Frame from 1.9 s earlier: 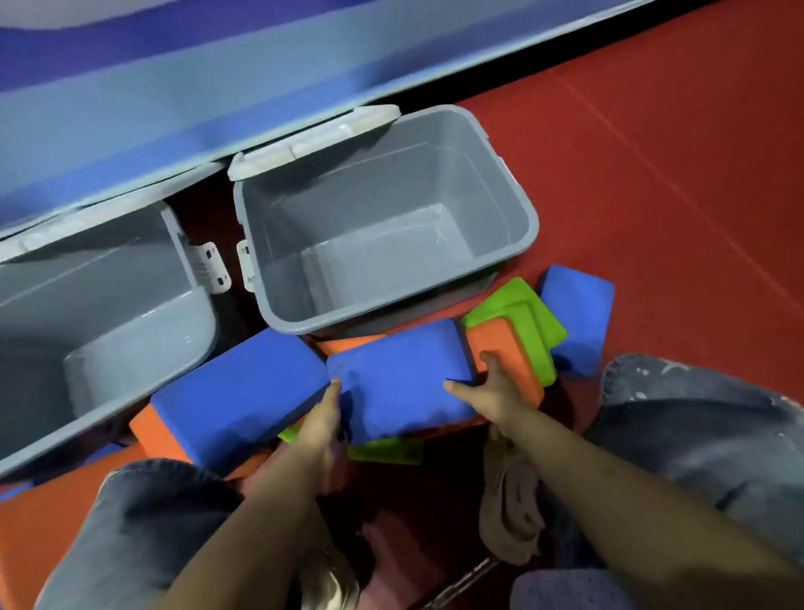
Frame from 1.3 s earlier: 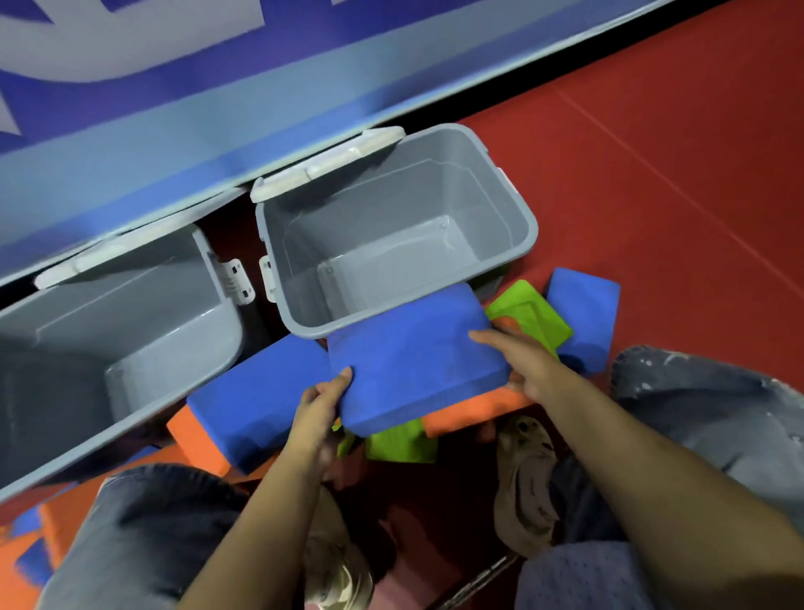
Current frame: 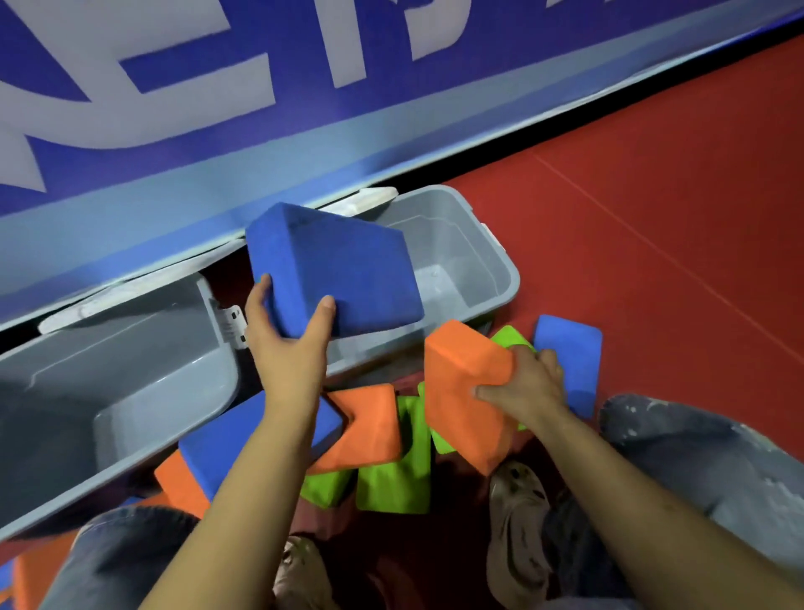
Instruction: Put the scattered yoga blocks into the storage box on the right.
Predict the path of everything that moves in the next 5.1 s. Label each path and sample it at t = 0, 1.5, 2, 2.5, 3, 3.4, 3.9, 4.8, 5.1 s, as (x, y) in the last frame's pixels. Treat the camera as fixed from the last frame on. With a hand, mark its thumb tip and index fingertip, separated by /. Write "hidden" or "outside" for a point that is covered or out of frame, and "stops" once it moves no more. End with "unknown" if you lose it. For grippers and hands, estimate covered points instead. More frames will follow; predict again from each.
blue yoga block: (333, 270) (348, 285) stops
orange yoga block: (467, 392) (374, 324) stops
blue yoga block: (239, 440) (259, 437) (260, 432) (247, 420) (220, 396) (339, 223) (457, 261) stops
orange yoga block: (364, 425) (360, 423) (369, 433) (356, 438) (366, 409) (451, 270) (419, 253) (424, 279) (424, 279)
green yoga block: (492, 388) (492, 388) (492, 388) (492, 388) (492, 388) (492, 388) (492, 388) (473, 392) (446, 379)
left hand: (326, 299)/(272, 275) (233, 460)/(190, 467) (239, 457)/(192, 444) (222, 445)/(170, 442) (173, 435)/(94, 414) (337, 234)/(282, 204) (420, 316)/(390, 285) (479, 371)/(458, 352) (462, 372)/(419, 325)
right hand: (471, 389)/(506, 355) (370, 438)/(401, 426) (365, 440)/(382, 447) (347, 446)/(357, 456) (360, 419)/(404, 383) (455, 290)/(502, 228) (432, 251)/(466, 212) (492, 391)/(523, 374) (457, 374)/(462, 329)

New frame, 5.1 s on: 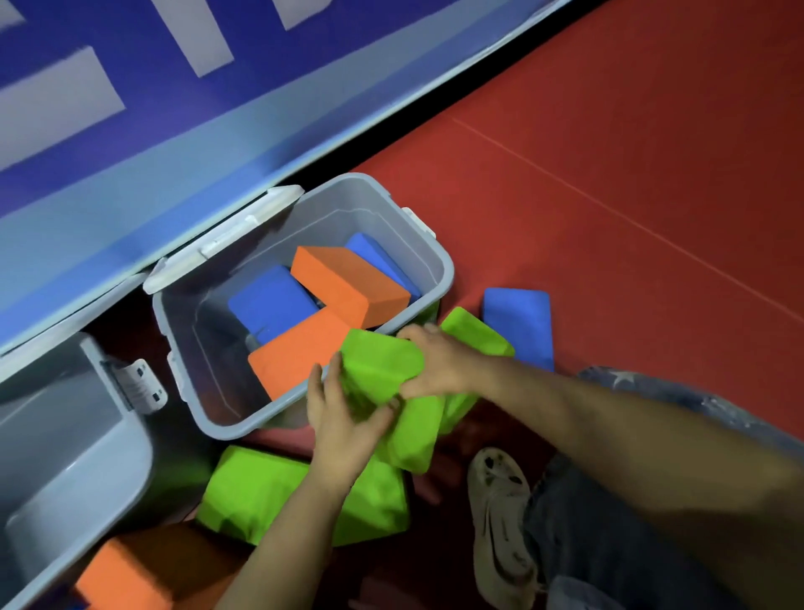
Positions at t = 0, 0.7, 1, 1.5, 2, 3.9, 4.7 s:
green yoga block: (392, 396) (399, 408) (395, 419) (347, 365) (153, 273) (230, 374) (230, 374)
green yoga block: (471, 342) (459, 358) (451, 363) (478, 375) (346, 193) (248, 312) (248, 312)
green yoga block: (374, 503) (374, 503) (374, 503) (374, 503) (374, 503) (374, 503) (369, 467)
blue yoga block: (519, 327) (519, 327) (519, 327) (519, 327) (519, 327) (509, 332) (416, 442)
left hand: (398, 402)/(344, 350) (399, 420)/(366, 370) (396, 426)/(366, 381) (316, 396)/(261, 348) (123, 330)/(17, 306) (387, 418)/(371, 412) (352, 521)/(342, 523)
right hand: (398, 396)/(397, 340) (470, 354)/(509, 349) (458, 338)/(509, 343) (443, 354)/(481, 311) (305, 218)/(388, 160) (492, 339)/(514, 379) (394, 460)/(447, 419)

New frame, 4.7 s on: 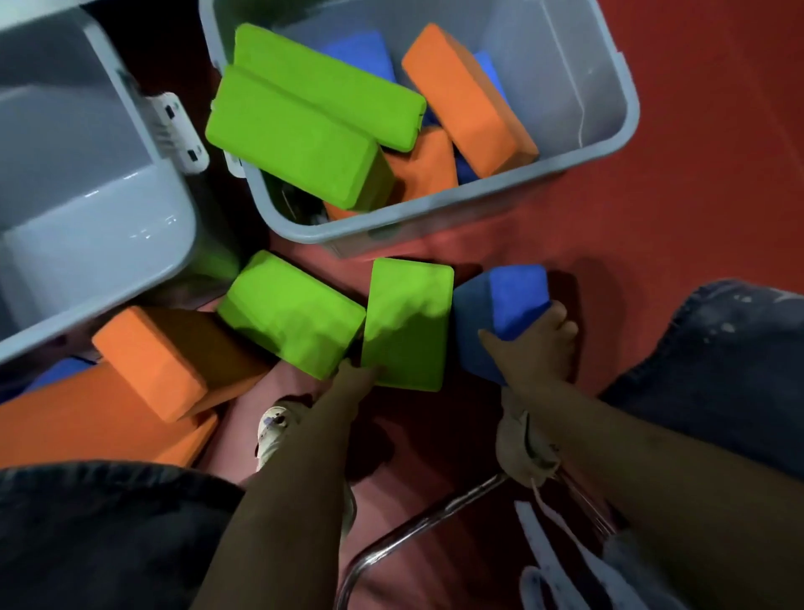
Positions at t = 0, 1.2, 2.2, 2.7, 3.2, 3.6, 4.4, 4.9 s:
green yoga block: (408, 323) (418, 266) (488, 71) stops
blue yoga block: (502, 318) (544, 259) outside stops
green yoga block: (291, 313) (291, 313) (291, 313) (291, 313) (301, 312) (304, 324) (341, 126) outside
orange yoga block: (176, 358) (176, 358) (176, 358) (168, 336) (198, 346) (214, 360) (114, 182) outside
left hand: (388, 368)/(365, 364) (483, 379)/(399, 275) (270, 260)/(222, 236) (181, 356)/(100, 353) (222, 360)/(131, 354) (229, 397)/(146, 368) unknown
right hand: (481, 330)/(554, 307) (597, 310)/(716, 252) (300, 289)/(314, 280) (308, 342)/(332, 336) (319, 323)/(331, 329) (308, 344)/(348, 327) (379, 150)/(540, 3) outside

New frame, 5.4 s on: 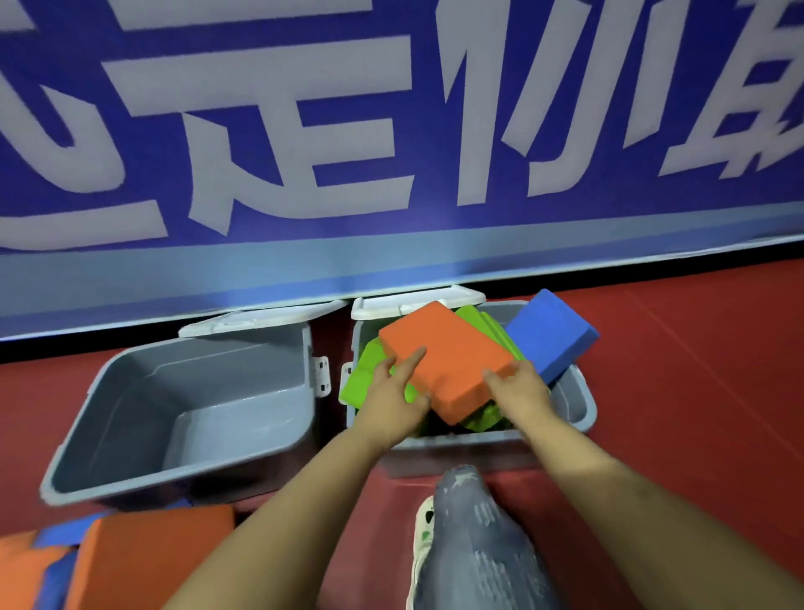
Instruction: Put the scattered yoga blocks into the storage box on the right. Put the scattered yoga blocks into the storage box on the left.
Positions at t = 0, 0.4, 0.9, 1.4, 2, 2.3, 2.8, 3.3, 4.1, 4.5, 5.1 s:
orange yoga block: (446, 358) (461, 346) stops
orange yoga block: (151, 556) (151, 556) (131, 582) (174, 549) (188, 530) (187, 522) (169, 536) (160, 475) (197, 424) stops
orange yoga block: outside outside outside outside outside outside outside (41, 587) (149, 440) stops
blue yoga block: (56, 596) (56, 596) (56, 596) (56, 596) (56, 596) (56, 596) (56, 596) (56, 596) (56, 596) (94, 572) (140, 550)
left hand: (427, 393)/(423, 345) (149, 520)/(123, 450) outside outside (64, 606)/(100, 596) outside outside outside (56, 493)/(16, 491) outside (107, 582)/(61, 582)
right hand: (482, 370)/(507, 366) (252, 443)/(298, 416) outside/(54, 588) (58, 607)/(133, 541) (123, 608)/(158, 526) (132, 591)/(158, 507) (112, 597)/(143, 512) (66, 534)/(104, 458) (119, 486)/(153, 425) (76, 587)/(124, 537) (74, 564)/(138, 562)

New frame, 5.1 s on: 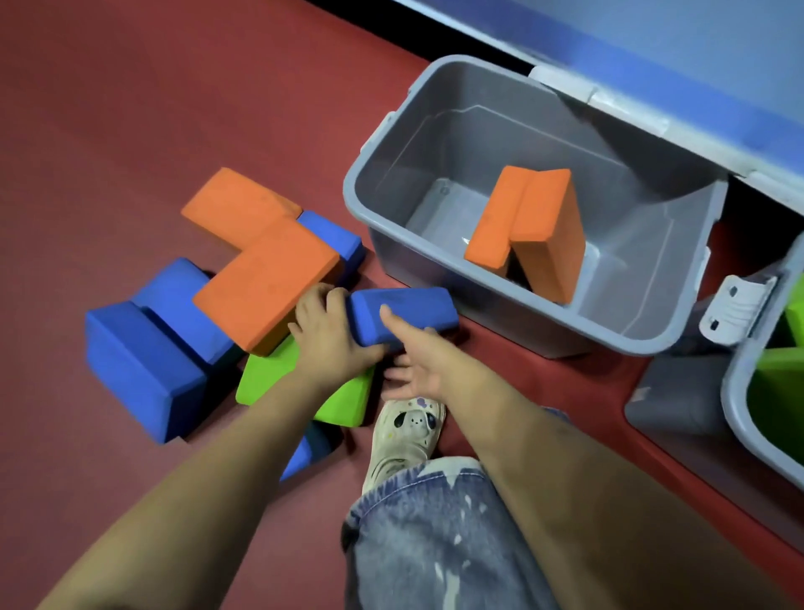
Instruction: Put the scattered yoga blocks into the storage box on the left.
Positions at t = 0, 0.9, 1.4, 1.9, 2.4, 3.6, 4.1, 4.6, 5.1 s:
blue yoga block: (402, 316) (398, 365) (406, 351) (387, 338) (583, 174) (548, 241) stops
green yoga block: (301, 384) (307, 375) (310, 363) (280, 382) (416, 184) (465, 196) stops
blue yoga block: (305, 453) (305, 453) (305, 453) (305, 453) (305, 453) (226, 478) (266, 450) (331, 373) (371, 339)
orange yoga block: (266, 284) (266, 284) (266, 284) (266, 284) (266, 284) (266, 284) (266, 284) (266, 284) (323, 272)
left hand: (391, 344)/(345, 300) (289, 372)/(286, 390) (302, 360)/(300, 374) (266, 374)/(218, 388) (466, 179)/(358, 163) (275, 513)/(259, 432) (279, 466)/(261, 419) (239, 304)/(261, 313) (323, 322)/(285, 298)
right hand: (374, 304)/(402, 330) (387, 369)/(430, 323) (384, 372)/(423, 308) (374, 373)/(411, 293) (606, 265)/(741, 144) (261, 468)/(292, 400) (314, 432)/(330, 357) (335, 369)/(338, 285) (370, 329)/(378, 268)

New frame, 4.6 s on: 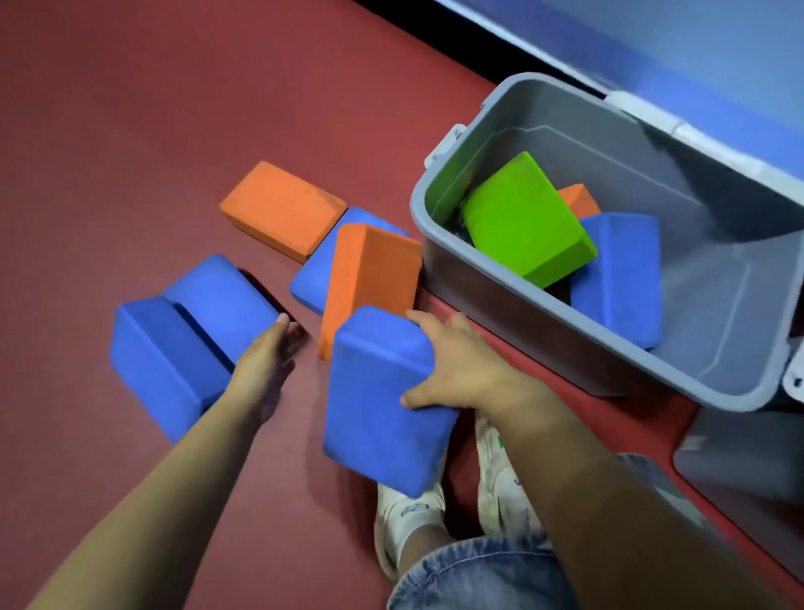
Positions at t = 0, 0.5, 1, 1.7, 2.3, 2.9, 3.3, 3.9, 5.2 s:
blue yoga block: (389, 400) (420, 370) (458, 352) (646, 288) (716, 304) stops
orange yoga block: (371, 279) (373, 282) (346, 280) (721, 114) stops
blue yoga block: (166, 365) (166, 365) (166, 365) (166, 365) (166, 365) (166, 365) (161, 355) (173, 338) (565, 177)
blue yoga block: (226, 306) (226, 306) (226, 306) (226, 306) (226, 306) (226, 306) (221, 307) (224, 287) (802, 221)
left hand: (292, 314)/(308, 324) (370, 338)/(329, 308) (343, 354)/(274, 294) (703, 211)/(615, 162) (214, 365)/(177, 364) (233, 361)/(163, 343) (242, 371)/(188, 340) (217, 352)/(176, 321) (552, 222)/(524, 196)
right hand: (402, 399)/(406, 305) (435, 355)/(445, 288) (542, 398)/(577, 310) outside (330, 364)/(373, 322) (268, 349)/(303, 336) (265, 333)/(290, 326) (251, 310)/(281, 273) (736, 225)/(781, 172)

